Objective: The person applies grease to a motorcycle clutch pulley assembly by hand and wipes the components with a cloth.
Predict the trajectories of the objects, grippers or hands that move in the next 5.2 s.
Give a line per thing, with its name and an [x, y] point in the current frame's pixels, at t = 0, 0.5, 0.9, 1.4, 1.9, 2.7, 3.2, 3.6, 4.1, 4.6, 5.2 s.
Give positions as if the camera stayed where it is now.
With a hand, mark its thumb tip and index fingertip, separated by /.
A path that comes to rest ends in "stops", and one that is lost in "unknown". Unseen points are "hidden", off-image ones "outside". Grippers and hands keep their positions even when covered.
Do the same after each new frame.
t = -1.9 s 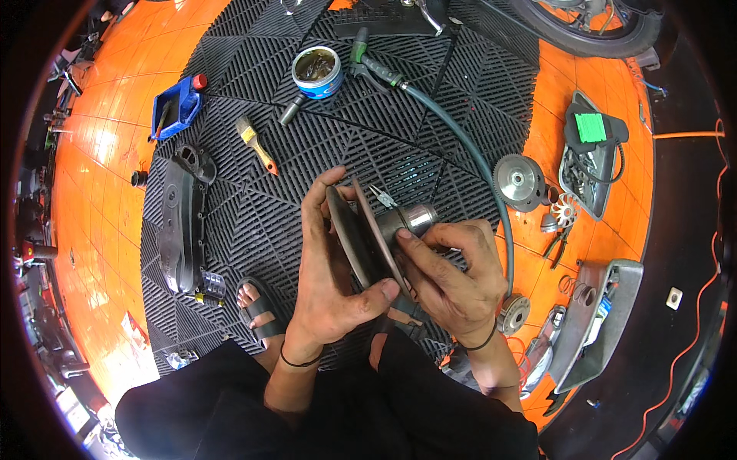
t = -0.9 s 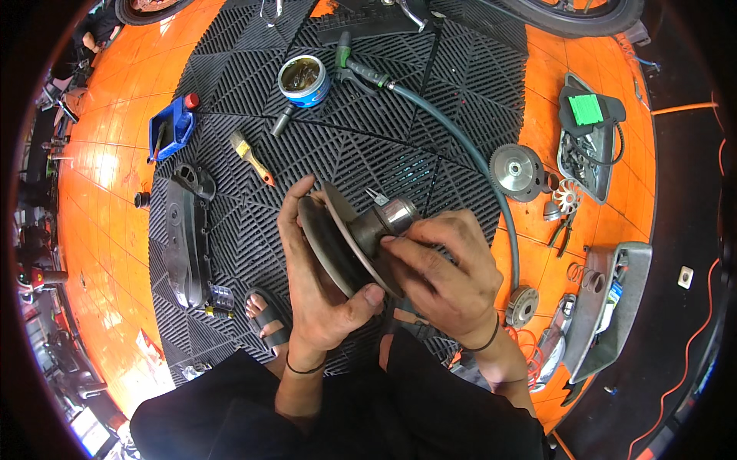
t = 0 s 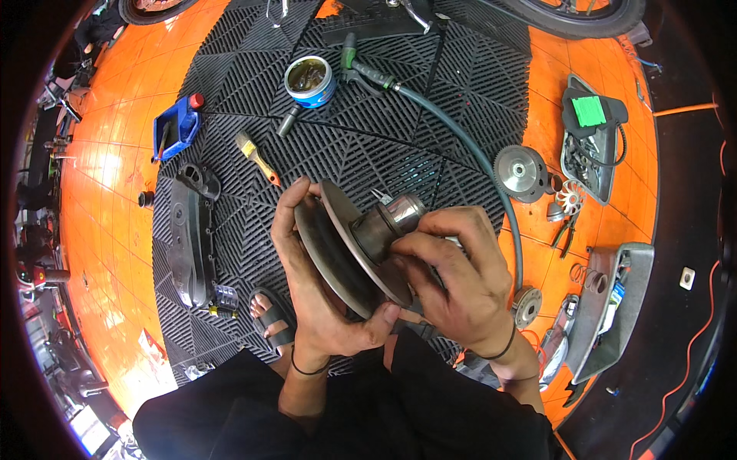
metal clutch pulley assembly: [355, 244] [353, 248] [357, 247] [358, 245] [359, 248] [353, 266] [350, 247] [324, 234] [278, 245] [284, 244] [291, 246]
left hand: [395, 310]/[294, 188] [394, 316]/[292, 191] [394, 319]/[295, 189] [393, 314]/[296, 188] [392, 321]/[286, 204] [398, 339]/[280, 226] [373, 310]/[292, 188] [276, 235]/[303, 178] [242, 247]/[264, 214] [256, 247]/[269, 219] [265, 248]/[269, 217]
right hand: [404, 259]/[404, 239] [405, 260]/[407, 226] [406, 262]/[412, 232] [391, 267]/[409, 235] [392, 264]/[406, 249] [401, 279]/[434, 216] [396, 255]/[416, 208] [391, 231]/[389, 179] [354, 78]/[314, 62] [341, 86]/[336, 70] [323, 95]/[337, 84]

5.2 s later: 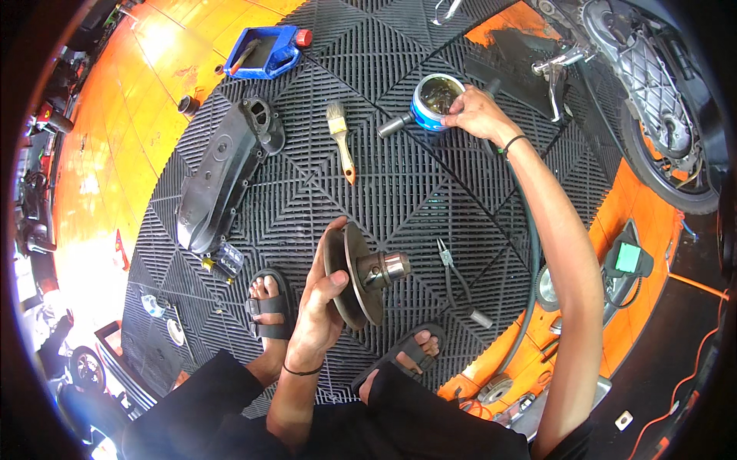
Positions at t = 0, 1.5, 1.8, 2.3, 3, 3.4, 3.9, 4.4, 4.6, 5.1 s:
metal clutch pulley assembly: [358, 274] [391, 287] [435, 313] [432, 322] [424, 322] [427, 325] [425, 309] [435, 321] [435, 318] [425, 295]
left hand: [339, 273]/[339, 222] [357, 261]/[397, 217] [430, 297]/[443, 243] [438, 318]/[446, 252] [427, 314]/[442, 255] [423, 311]/[441, 250] [423, 288]/[428, 246] [436, 314]/[441, 246] [430, 303]/[438, 246] [415, 265]/[432, 239]
right hand: [440, 120]/[457, 116] [534, 300]/[513, 229] [467, 383]/[482, 337] [438, 366]/[462, 333] [424, 380]/[447, 324] [430, 383]/[445, 325] [429, 371]/[460, 322] [438, 377]/[457, 313] [435, 377]/[450, 319] [483, 384]/[476, 330]

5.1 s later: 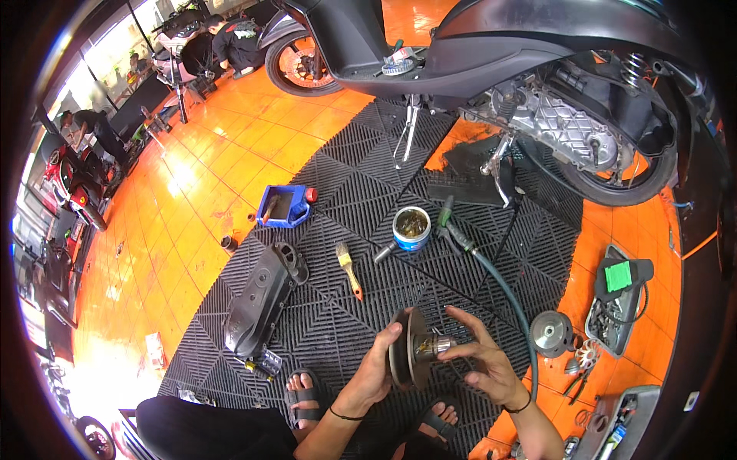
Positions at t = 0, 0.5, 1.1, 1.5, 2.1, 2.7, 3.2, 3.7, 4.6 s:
metal clutch pulley assembly: [415, 348] [436, 364] [444, 353] [436, 346] [425, 368] [425, 370] [427, 361] [419, 360] [407, 351]
left hand: [397, 323]/[416, 315] [409, 328]/[442, 341] [418, 344]/[443, 336] [425, 378]/[428, 323] [406, 413]/[432, 323] [411, 413]/[438, 323] [424, 408]/[418, 312] [423, 405]/[407, 311] [400, 390]/[398, 314]
right hand: [461, 387]/[443, 351] [491, 350]/[467, 298] [517, 334]/[503, 293] [518, 343]/[491, 288] [511, 401]/[436, 370] [453, 424]/[450, 366] [499, 376]/[444, 348] [442, 404]/[440, 344] [500, 398]/[448, 353]

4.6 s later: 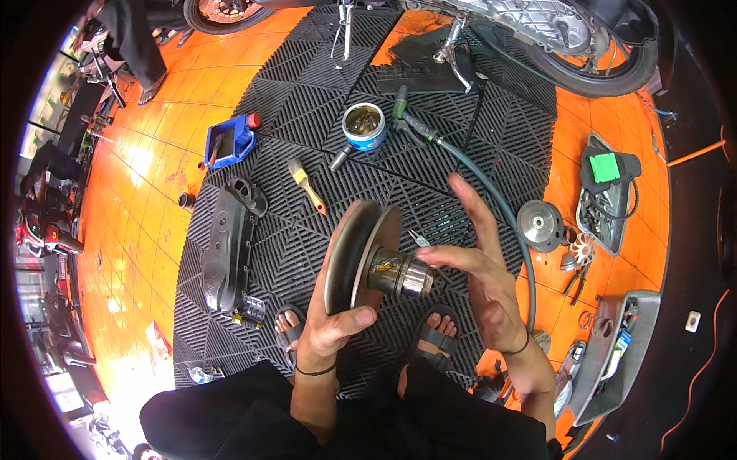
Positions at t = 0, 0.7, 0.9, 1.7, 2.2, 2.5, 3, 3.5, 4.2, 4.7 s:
metal clutch pulley assembly: [372, 263] [391, 277] [383, 274] [365, 252] [361, 254] [359, 254] [370, 261] [374, 253] [331, 229] [339, 229]
left hand: [369, 315]/[356, 221] [385, 331]/[385, 225] [395, 326]/[381, 213] [396, 305]/[324, 199] [389, 307]/[322, 202] [367, 310]/[340, 218] [391, 318]/[353, 206] [394, 301]/[356, 200] [293, 263]/[305, 250] [269, 202]/[291, 168]
right hand: [497, 315]/[419, 258] [454, 328]/[406, 265] [432, 330]/[413, 258] [405, 340]/[418, 227] [371, 341]/[366, 254] [465, 326]/[400, 256] [425, 300]/[388, 245] [490, 243]/[439, 203] [483, 194]/[508, 147] [454, 94]/[558, 9]

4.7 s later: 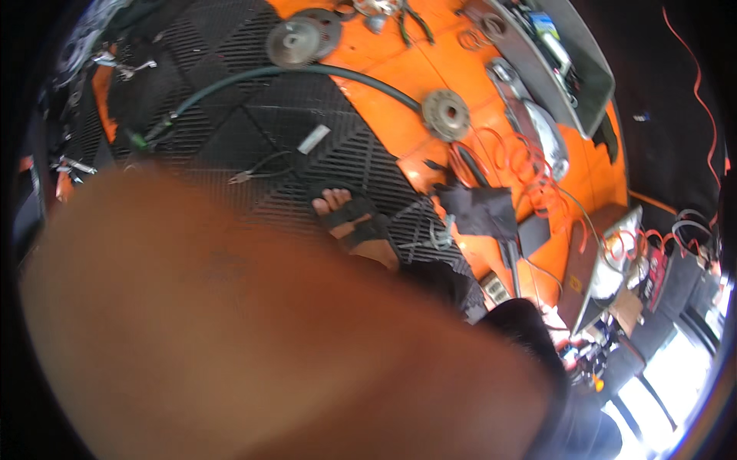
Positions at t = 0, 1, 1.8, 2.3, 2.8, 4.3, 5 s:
metal clutch pulley assembly: [170, 269] [172, 258] [178, 259] [176, 244] [186, 236] [183, 237] [191, 221]
left hand: [131, 316]/[125, 283] [146, 298]/[152, 233] [161, 295]/[162, 244] [163, 263]/[173, 219] [179, 250]/[191, 208] [184, 243]/[181, 219] [182, 229]/[188, 210]

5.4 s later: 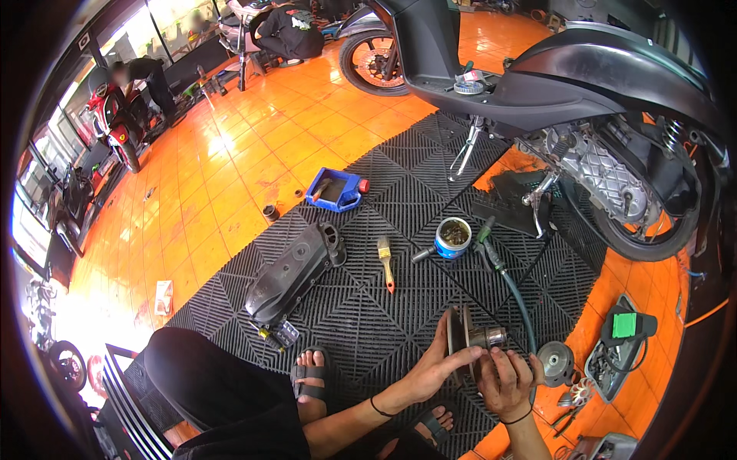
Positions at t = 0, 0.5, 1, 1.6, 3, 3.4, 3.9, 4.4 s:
metal clutch pulley assembly: [466, 340] [467, 342] [465, 344] [463, 339] [453, 346] [454, 349] [457, 350] [461, 347]
left hand: [475, 347]/[453, 314] [475, 346]/[457, 317] [473, 342]/[457, 319] [467, 344]/[453, 317] [448, 373]/[456, 326] [450, 376]/[457, 330] [456, 381]/[457, 329] [445, 358]/[466, 331]
right hand: [484, 365]/[485, 359] [489, 365]/[489, 358] [483, 367]/[483, 356] [483, 365]/[481, 360] [467, 368]/[506, 333] [469, 371]/[505, 344] [477, 369]/[521, 345] [474, 368]/[531, 337]

